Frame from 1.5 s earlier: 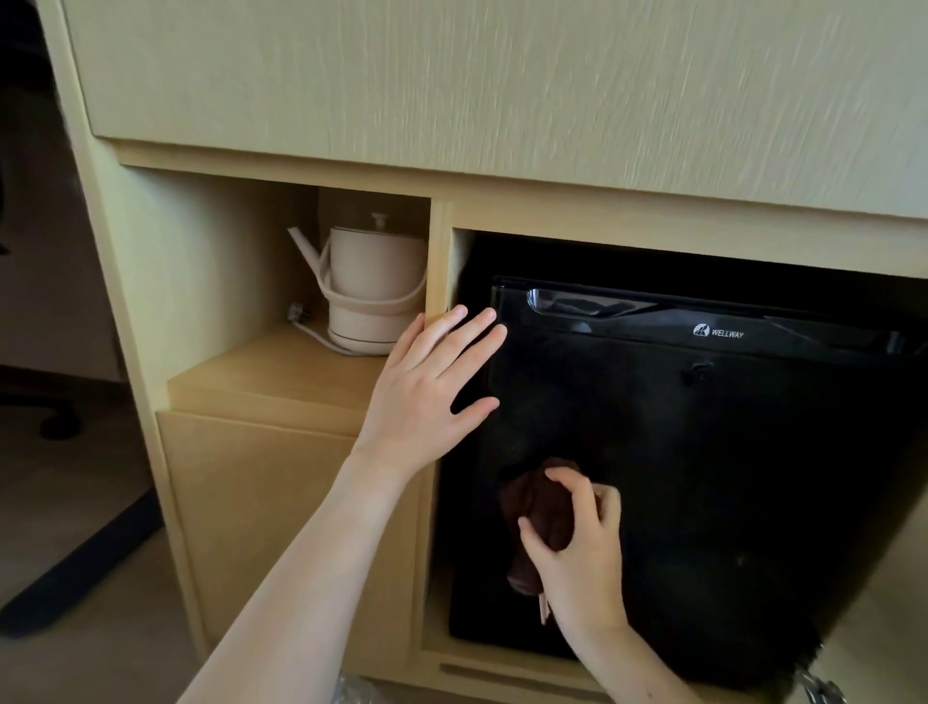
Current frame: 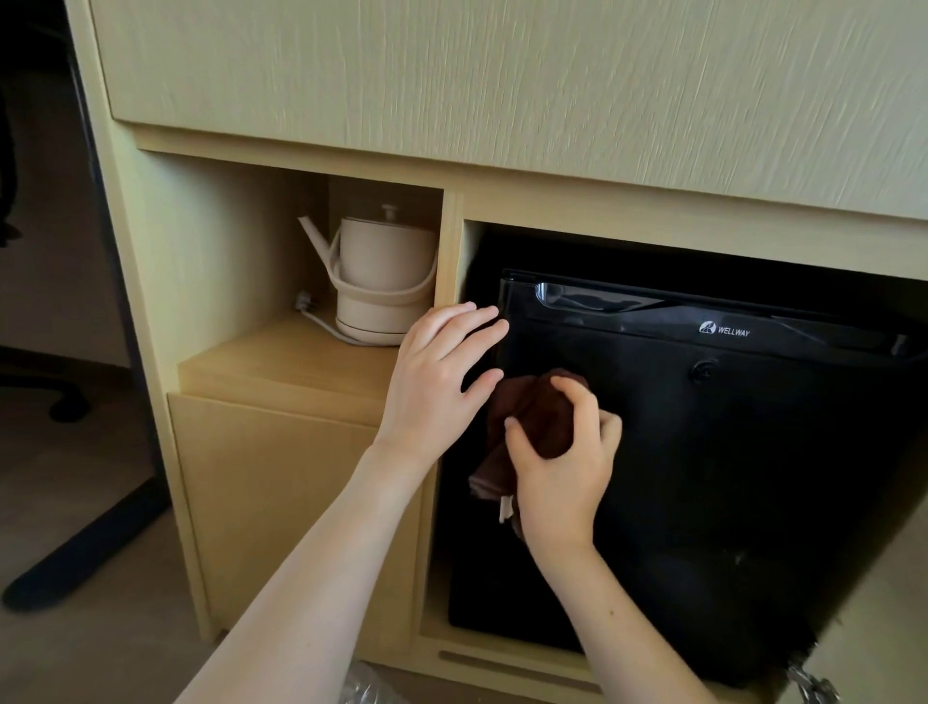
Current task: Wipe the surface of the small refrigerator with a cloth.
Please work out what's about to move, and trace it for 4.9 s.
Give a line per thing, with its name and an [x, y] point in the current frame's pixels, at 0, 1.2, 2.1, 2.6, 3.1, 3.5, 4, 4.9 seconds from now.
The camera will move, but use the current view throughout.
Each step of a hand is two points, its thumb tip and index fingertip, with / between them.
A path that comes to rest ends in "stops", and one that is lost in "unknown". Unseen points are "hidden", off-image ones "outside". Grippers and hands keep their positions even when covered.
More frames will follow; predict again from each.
dark brown cloth: [528, 433] [513, 478] [540, 497] [583, 517] [635, 482] [605, 588] [650, 582] [725, 588]
left hand: [492, 363]/[497, 321] [510, 378]/[512, 333] [491, 428]/[496, 364] [499, 436]/[503, 384] [516, 457]/[514, 405] [538, 484]/[524, 426] [561, 476]/[568, 401] [616, 473]/[618, 411]
right hand: [510, 424]/[546, 385] [494, 474]/[514, 431] [526, 490]/[558, 459] [566, 504]/[603, 476] [621, 461]/[673, 434] [584, 571]/[631, 547] [627, 564]/[671, 540] [707, 564]/[757, 544]

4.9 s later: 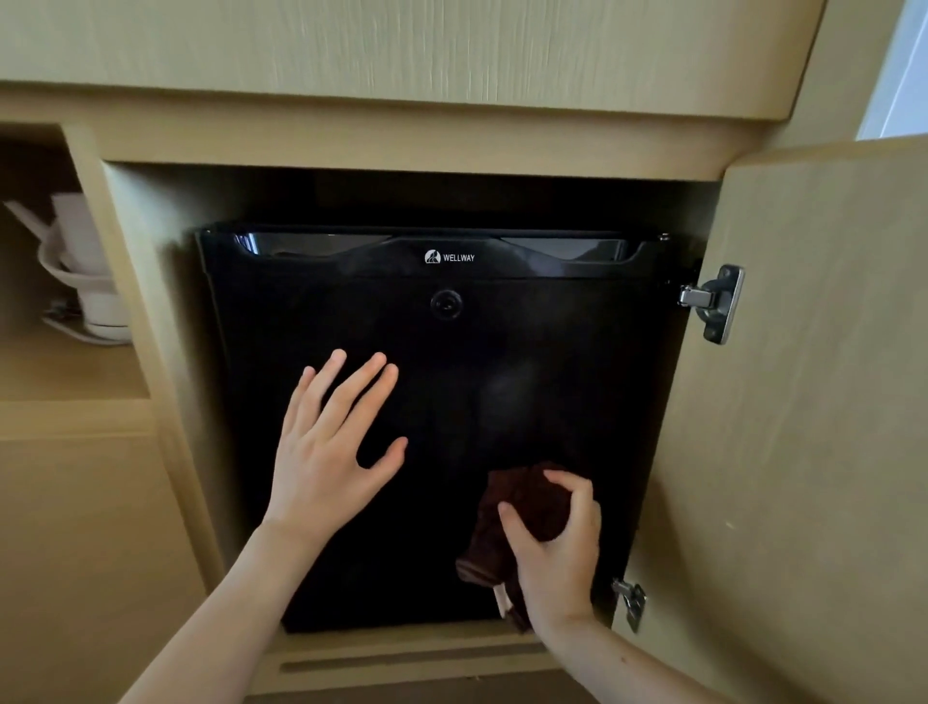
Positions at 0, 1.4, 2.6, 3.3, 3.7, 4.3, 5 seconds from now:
dark brown cloth: [515, 523] [553, 484] [544, 577] [536, 535] [502, 548] [458, 505] [411, 591]
left hand: [396, 430]/[382, 364] [392, 433]/[383, 365] [389, 434]/[380, 369] [373, 439]/[373, 380] [346, 475]/[345, 416] [332, 478]/[327, 424] [302, 485]/[302, 432]
right hand: [501, 503]/[539, 472] [551, 460]/[591, 436] [543, 554]/[579, 531] [536, 520]/[571, 494] [499, 528]/[542, 506] [453, 497]/[495, 468] [401, 586]/[429, 550]

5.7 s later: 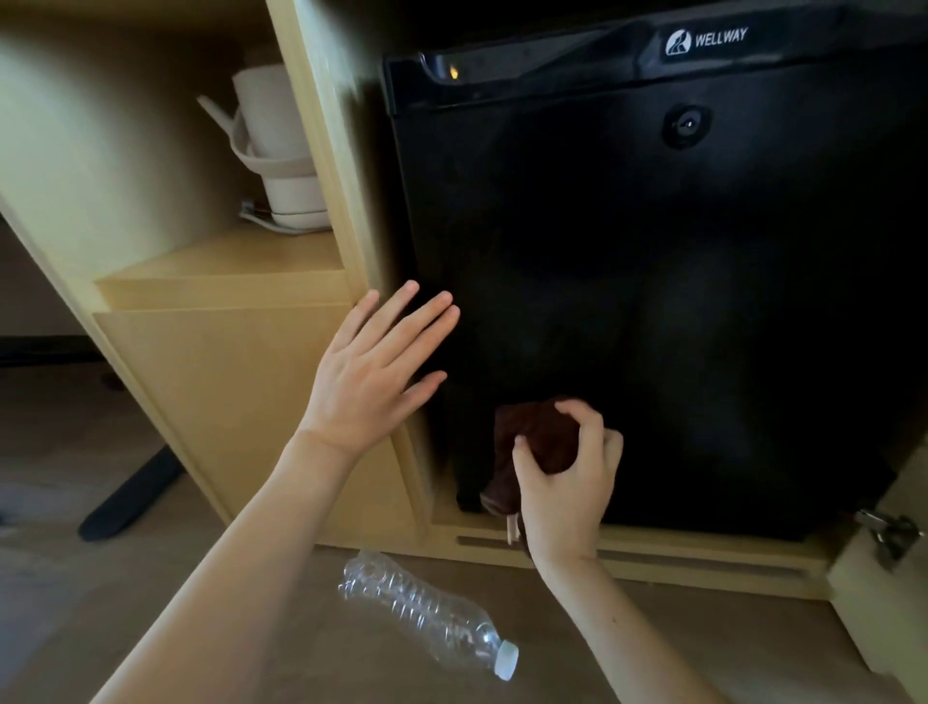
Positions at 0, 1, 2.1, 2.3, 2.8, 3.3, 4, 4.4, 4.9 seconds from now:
dark brown cloth: [534, 450] [477, 442] [474, 454] [475, 483] [659, 498] [791, 502] [767, 449] [749, 403] [694, 379]
left hand: [436, 359]/[445, 302] [429, 330]/[410, 260] [442, 322]/[410, 250] [435, 320]/[406, 247] [489, 337]/[455, 261] [490, 347]/[458, 265] stops
right hand: [520, 438]/[555, 406] [464, 439]/[492, 402] [456, 462]/[472, 422] [468, 509]/[471, 463] [644, 506]/[661, 468] [773, 496]/[810, 460] [750, 435]/[808, 401] [737, 391]/[793, 349] [687, 365]/[743, 322]

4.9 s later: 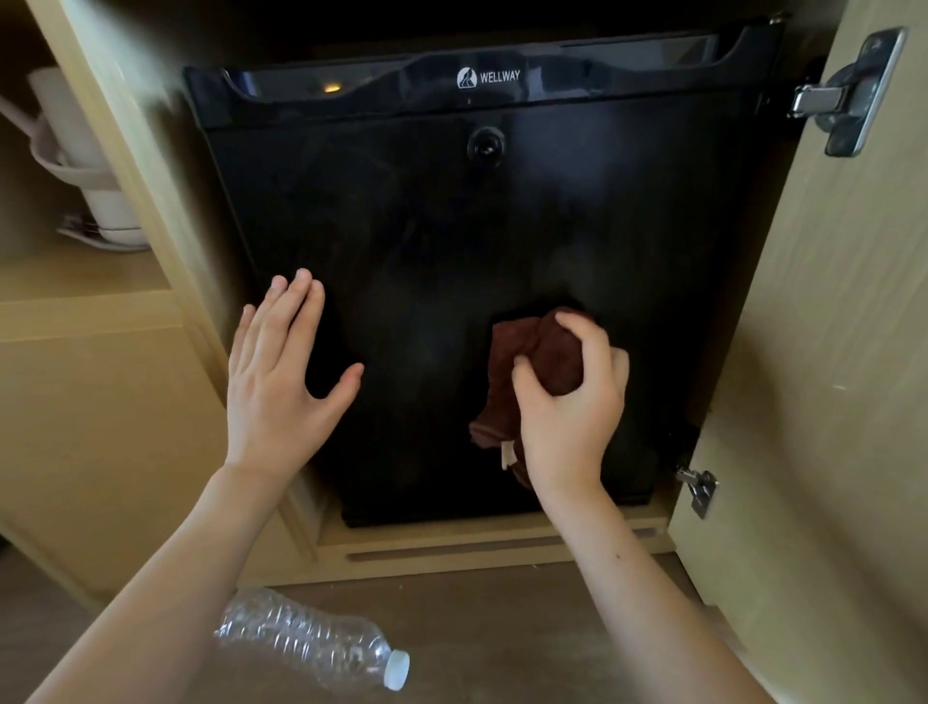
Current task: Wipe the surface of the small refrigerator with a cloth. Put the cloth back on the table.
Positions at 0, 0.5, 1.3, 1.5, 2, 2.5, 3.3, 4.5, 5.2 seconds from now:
dark brown cloth: [531, 375] [472, 352] [387, 400] [381, 361] [351, 360] [438, 393] [532, 470] [522, 493] outside
left hand: [348, 360]/[304, 281] [347, 361]/[310, 286] [325, 369]/[309, 303] [321, 369]/[304, 308] [291, 364]/[284, 306] [318, 375]/[287, 307] [353, 371]/[327, 309] [364, 389]/[347, 336] outside
right hand: [525, 362]/[563, 321] [463, 345]/[494, 299] [382, 402]/[392, 353] [372, 366]/[385, 318] [337, 366]/[349, 315] [428, 394]/[449, 349] [520, 462]/[545, 427] [511, 474]/[544, 433] outside/[517, 615]

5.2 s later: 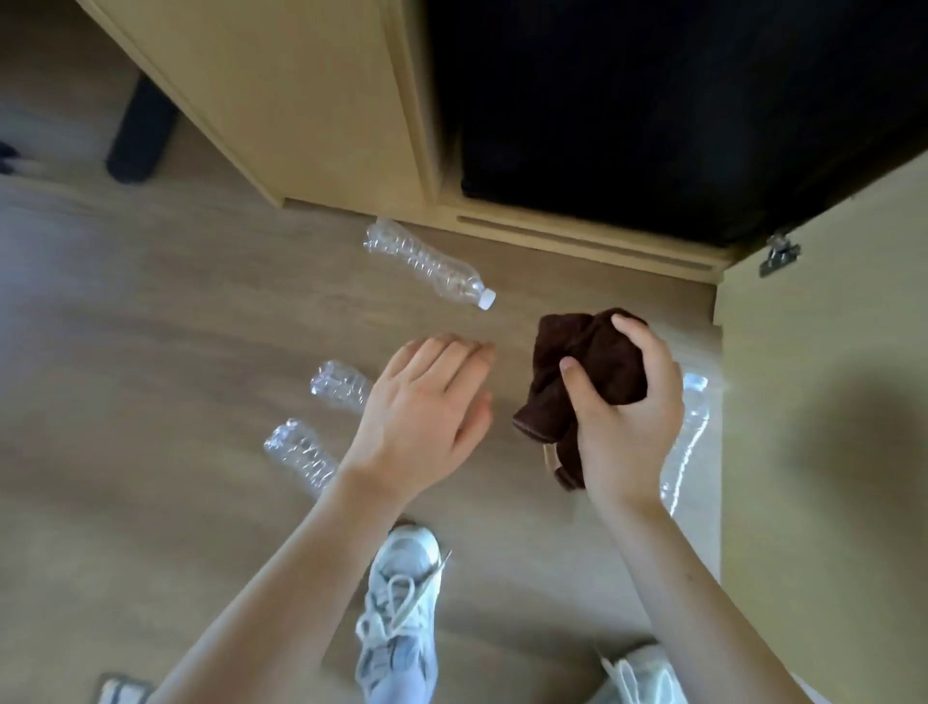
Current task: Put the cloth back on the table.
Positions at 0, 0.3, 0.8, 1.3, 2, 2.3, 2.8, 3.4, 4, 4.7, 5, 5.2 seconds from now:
dark brown cloth: [580, 380] outside hidden hidden hidden hidden hidden hidden hidden hidden hidden hidden

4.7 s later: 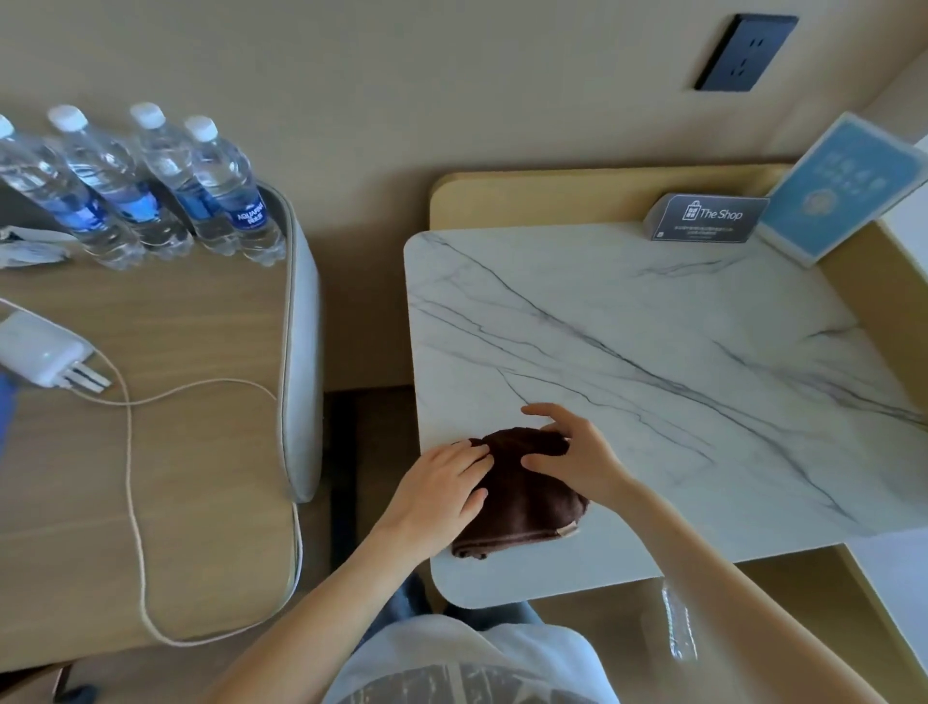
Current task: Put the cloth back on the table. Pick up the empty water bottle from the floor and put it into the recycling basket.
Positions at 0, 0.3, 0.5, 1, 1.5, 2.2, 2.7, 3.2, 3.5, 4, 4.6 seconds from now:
dark brown cloth: [519, 494] [538, 487] [537, 486] [527, 460] [484, 335] [462, 260] stops
left hand: [485, 487]/[490, 462] [500, 487]/[502, 458] [502, 484]/[504, 452] [456, 431]/[448, 404] [422, 347]/[410, 325] [420, 328]/[404, 301] [463, 444]/[441, 403] [475, 505]/[447, 462] [459, 549]/[440, 491] outside outside
right hand: [524, 462]/[521, 413] [550, 460]/[544, 424] [548, 449]/[553, 415] [486, 481]/[484, 439] [447, 336]/[448, 311] [446, 271]/[448, 256] [512, 432]/[514, 400] [528, 468]/[530, 432] [539, 518]/[544, 468] outside outside

